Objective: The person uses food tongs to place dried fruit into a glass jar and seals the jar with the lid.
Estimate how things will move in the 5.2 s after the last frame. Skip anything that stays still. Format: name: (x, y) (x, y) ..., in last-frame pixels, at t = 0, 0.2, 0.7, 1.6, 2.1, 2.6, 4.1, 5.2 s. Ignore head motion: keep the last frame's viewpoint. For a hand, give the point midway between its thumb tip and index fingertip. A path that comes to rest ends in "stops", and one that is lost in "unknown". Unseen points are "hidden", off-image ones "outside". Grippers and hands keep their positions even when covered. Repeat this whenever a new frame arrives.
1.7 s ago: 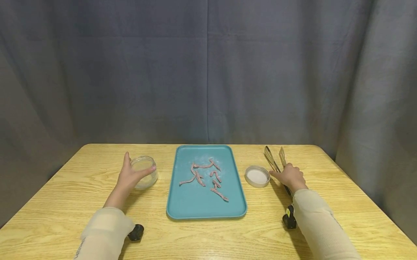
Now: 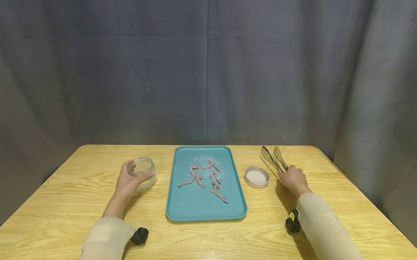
metal food tongs: (279, 163) (277, 158) (273, 149) (247, 147) (241, 160) (235, 180) (232, 187) (236, 160)
curled pink dried fruit strip: (216, 186) (216, 186) (216, 186) (216, 186) (216, 186) (216, 186) (218, 185) (225, 155)
right hand: (281, 171) (280, 166) (278, 155) (259, 157) (255, 167) (249, 187) (249, 196) (256, 172)

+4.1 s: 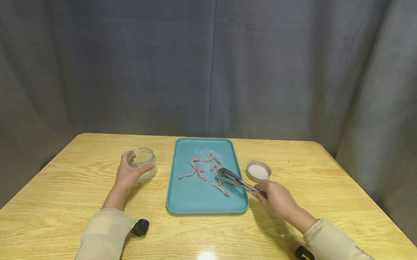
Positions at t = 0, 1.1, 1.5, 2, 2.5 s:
metal food tongs: (240, 183) (248, 155) (240, 143) (222, 132) (195, 129)
curled pink dried fruit strip: (220, 179) (227, 150) (218, 136) (199, 125) (173, 123)
right hand: (251, 191) (259, 167) (253, 155) (234, 145) (209, 142)

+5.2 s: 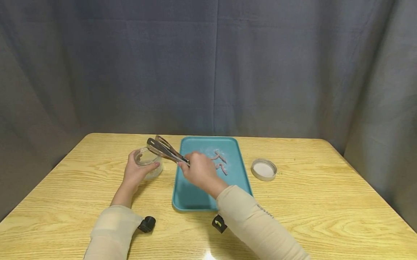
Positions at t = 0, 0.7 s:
metal food tongs: (169, 152) (178, 139)
right hand: (184, 164) (191, 150)

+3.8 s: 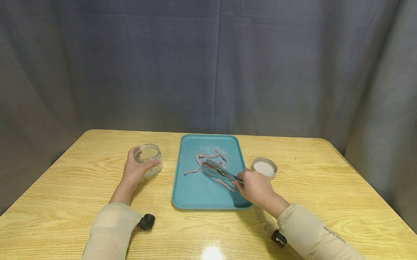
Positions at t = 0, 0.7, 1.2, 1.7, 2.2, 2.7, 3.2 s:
metal food tongs: (223, 173) (226, 173) (230, 174) (237, 164) (240, 151) (230, 141) (212, 134)
long pink dried fruit strip: (205, 168) (205, 167) (207, 166) (216, 153) (217, 139) (204, 127) (185, 120)
right hand: (236, 182) (240, 183) (245, 183) (251, 175) (252, 164) (243, 155) (229, 150)

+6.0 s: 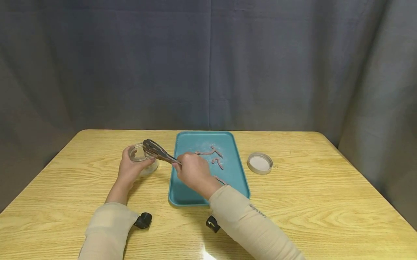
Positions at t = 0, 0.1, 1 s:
metal food tongs: (162, 154) (162, 153) (178, 141)
long pink dried fruit strip: (139, 147) (139, 149) (144, 155)
right hand: (179, 166) (178, 165) (192, 153)

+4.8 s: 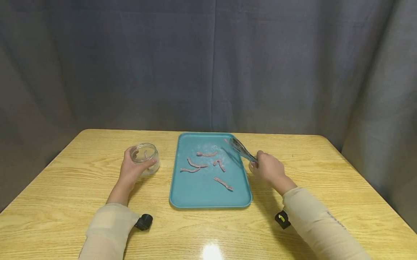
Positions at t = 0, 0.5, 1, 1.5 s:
metal food tongs: (244, 152) (246, 138) (240, 130) (217, 125)
short pink dried fruit strip: (228, 142) (228, 126) (221, 116) (195, 111)
right hand: (254, 162) (256, 151) (249, 143) (229, 141)

